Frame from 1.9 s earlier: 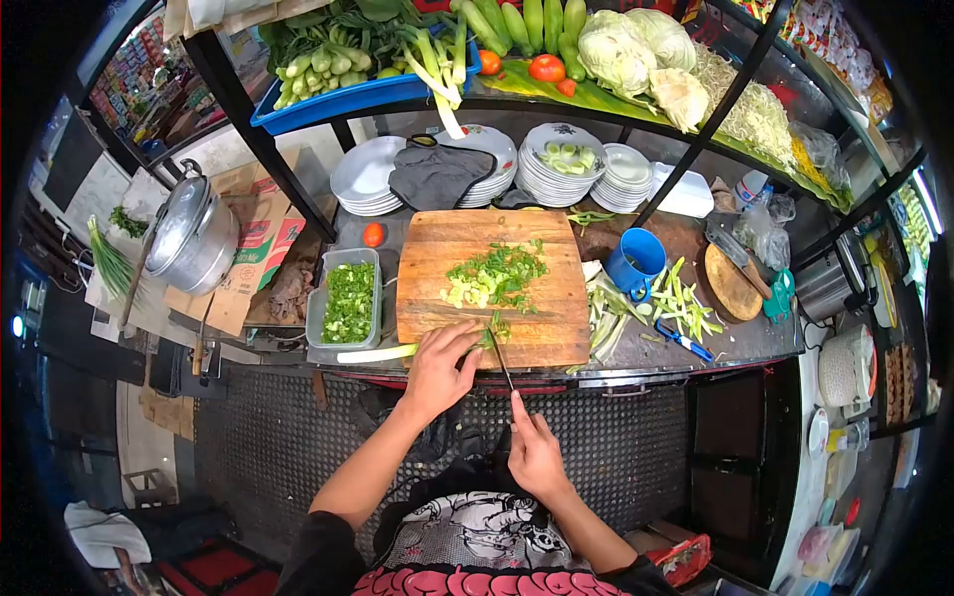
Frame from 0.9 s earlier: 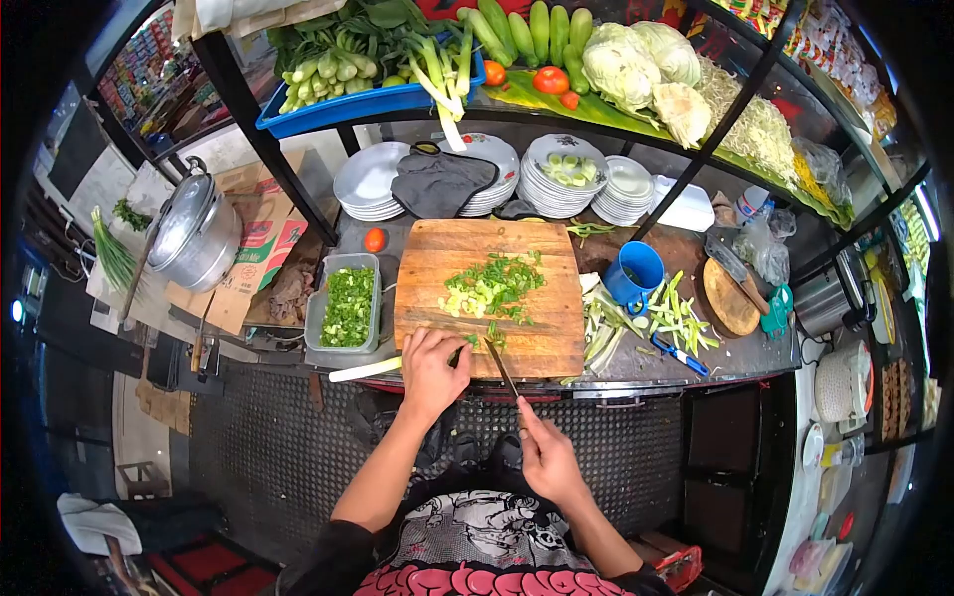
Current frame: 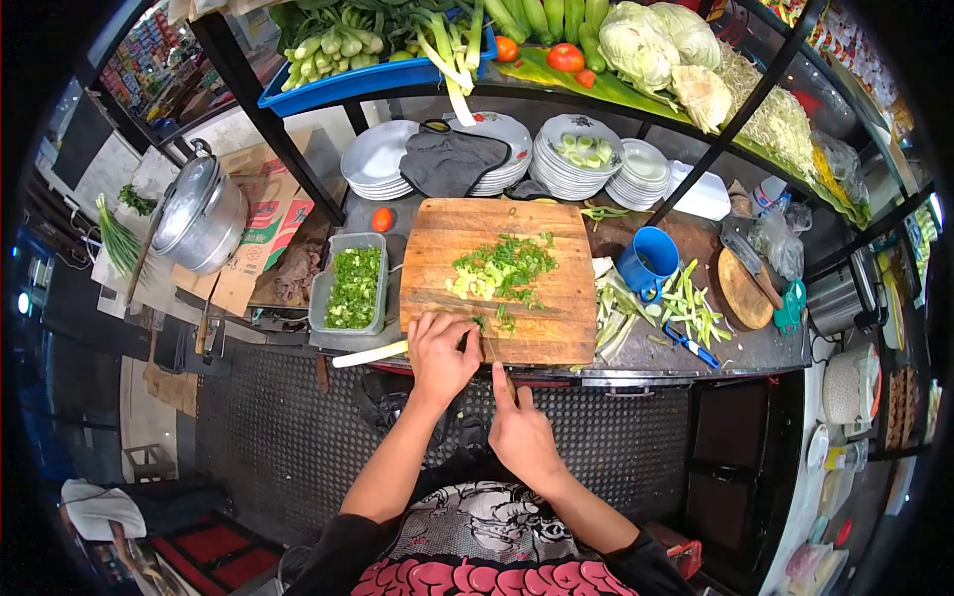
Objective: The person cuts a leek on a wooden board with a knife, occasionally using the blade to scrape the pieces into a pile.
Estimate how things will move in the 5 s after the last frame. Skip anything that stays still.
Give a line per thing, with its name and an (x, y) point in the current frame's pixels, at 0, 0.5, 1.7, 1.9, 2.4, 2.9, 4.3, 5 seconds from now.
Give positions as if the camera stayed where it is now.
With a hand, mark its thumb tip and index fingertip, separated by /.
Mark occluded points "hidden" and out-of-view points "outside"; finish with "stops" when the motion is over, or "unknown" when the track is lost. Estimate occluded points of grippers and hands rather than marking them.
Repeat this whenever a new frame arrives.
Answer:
kitchen knife: (493, 355) (502, 372) (493, 367) (489, 358) (510, 393) (488, 361) (502, 363) (543, 331)
left hand: (473, 330)/(471, 326) (474, 329)/(472, 327) (470, 333)/(470, 329) (471, 332)/(471, 329) (472, 334)/(470, 330) (468, 334)/(467, 329) (454, 329)/(452, 322) (454, 328)/(454, 322)
right hand: (501, 417)/(502, 363) (511, 437)/(514, 390) (501, 430)/(502, 384) (495, 420)/(497, 371) (514, 454)/(519, 414) (494, 423)/(496, 375) (528, 408)/(518, 371) (587, 344)/(571, 330)

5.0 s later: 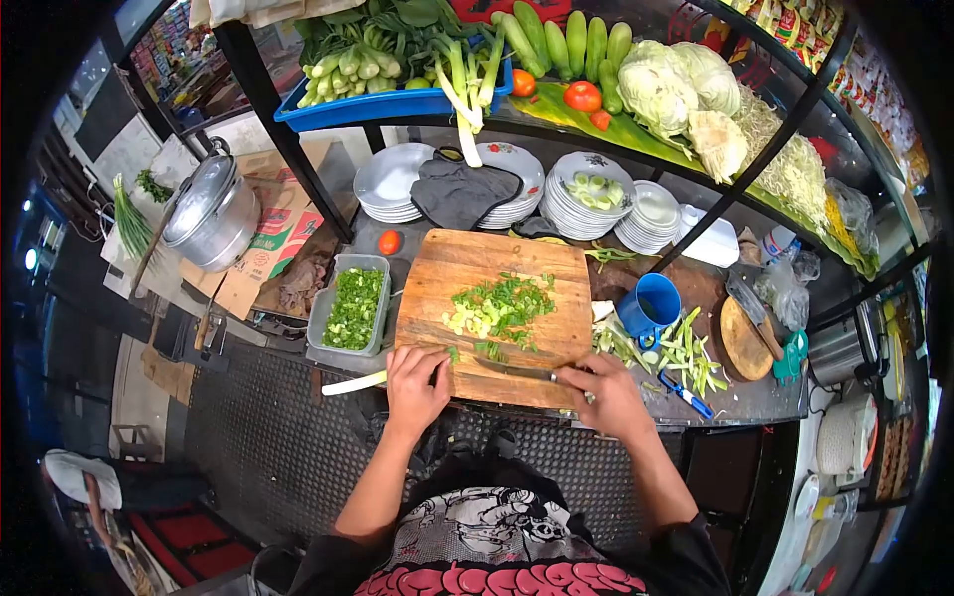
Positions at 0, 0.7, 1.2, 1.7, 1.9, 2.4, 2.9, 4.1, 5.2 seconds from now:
kitchen knife: (534, 374) (532, 336) (514, 376) (483, 390) (474, 388) (468, 387) (464, 376) (467, 389) (462, 391)
right hand: (576, 391)/(561, 376) (574, 342)/(557, 329) (543, 402)/(534, 378) (494, 450)/(494, 403) (484, 448)/(485, 403) (474, 451)/(477, 403) (470, 438)/(471, 389) (477, 451)/(477, 405) (468, 453)/(471, 405)

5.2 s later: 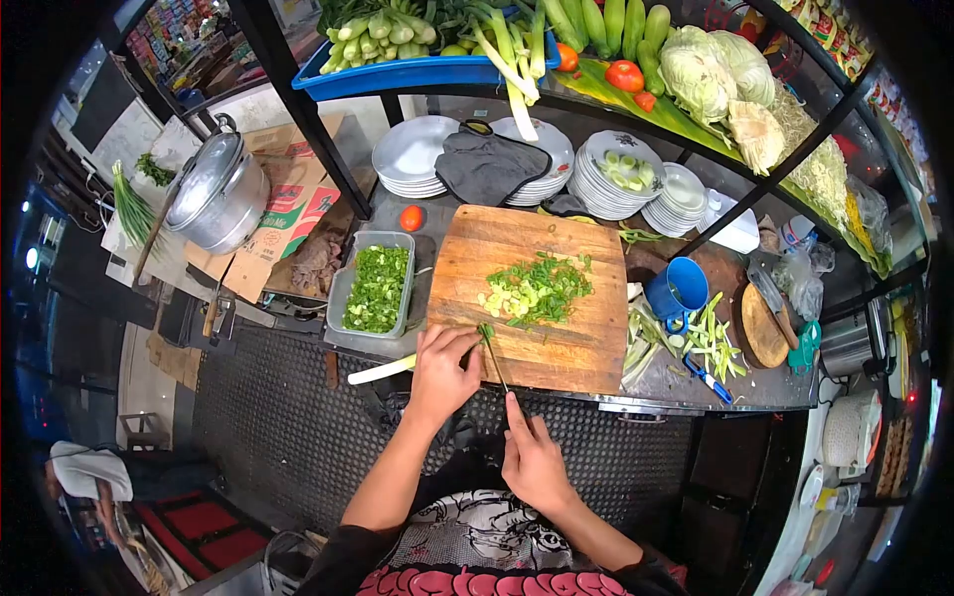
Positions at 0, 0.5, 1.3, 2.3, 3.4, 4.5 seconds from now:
leek stalk: (398, 367) (395, 367) (395, 365) (395, 366) (389, 367) (378, 379)
left hand: (476, 349)/(477, 338) (477, 347)/(478, 341) (474, 345)/(474, 338) (471, 346)/(472, 340) (468, 347)/(468, 341) (453, 356)/(453, 339)

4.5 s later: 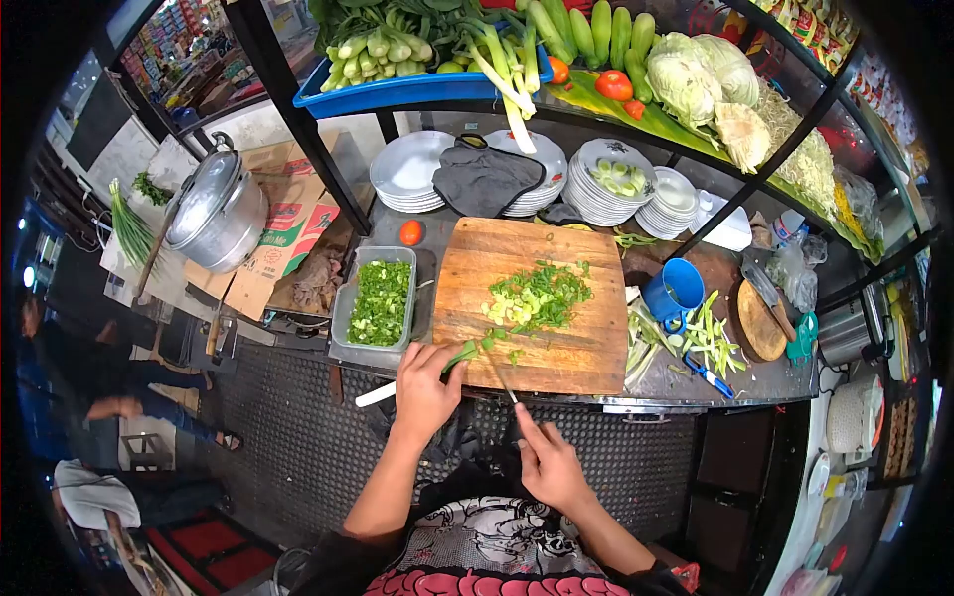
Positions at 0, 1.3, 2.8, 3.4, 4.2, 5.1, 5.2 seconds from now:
kitchen knife: (507, 387) (513, 373) (502, 356) (498, 356) (504, 374) stops
left hand: (460, 364)/(460, 348) (479, 353)/(484, 347) (478, 350)/(480, 346) stops
right hand: (523, 448)/(520, 404) (530, 431)/(526, 387) (520, 416)/(514, 373) (514, 414)/(508, 369) (519, 430)/(515, 387) stops

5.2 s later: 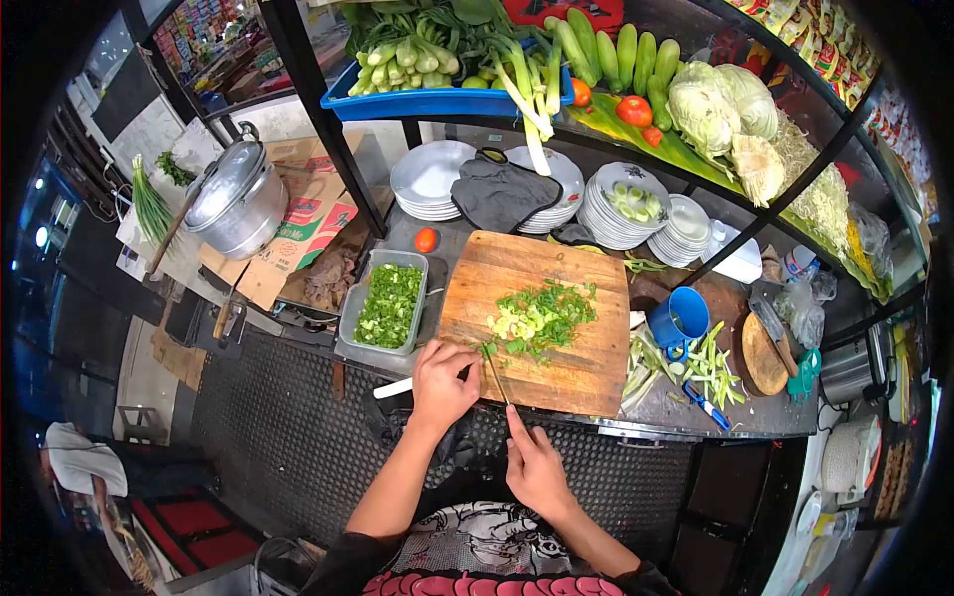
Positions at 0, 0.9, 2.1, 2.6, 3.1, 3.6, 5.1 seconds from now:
leek stalk: (402, 386) (400, 385) (400, 385) (392, 388) (387, 399) (394, 400) (397, 391)

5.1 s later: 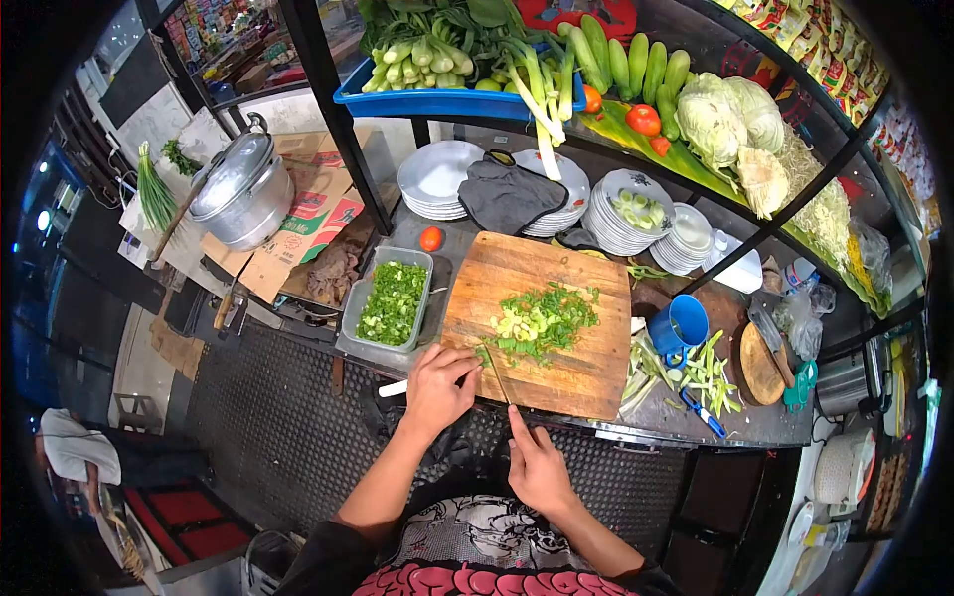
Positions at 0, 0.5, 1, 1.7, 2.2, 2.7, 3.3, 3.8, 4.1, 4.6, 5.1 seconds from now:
kitchen knife: (502, 389) (500, 391) (492, 378) (491, 369) (507, 394) (498, 384) (491, 371) (510, 400) (496, 383) (520, 410) (492, 381)
right hand: (512, 451)/(513, 405) (512, 450)/(509, 407) (502, 435)/(502, 391) (501, 428)/(502, 380) (518, 451)/(517, 411) (510, 440)/(507, 400) (503, 431)/(502, 386) (521, 455)/(519, 415) (507, 439)/(506, 397) (531, 466)/(532, 428) (505, 439)/(502, 397)

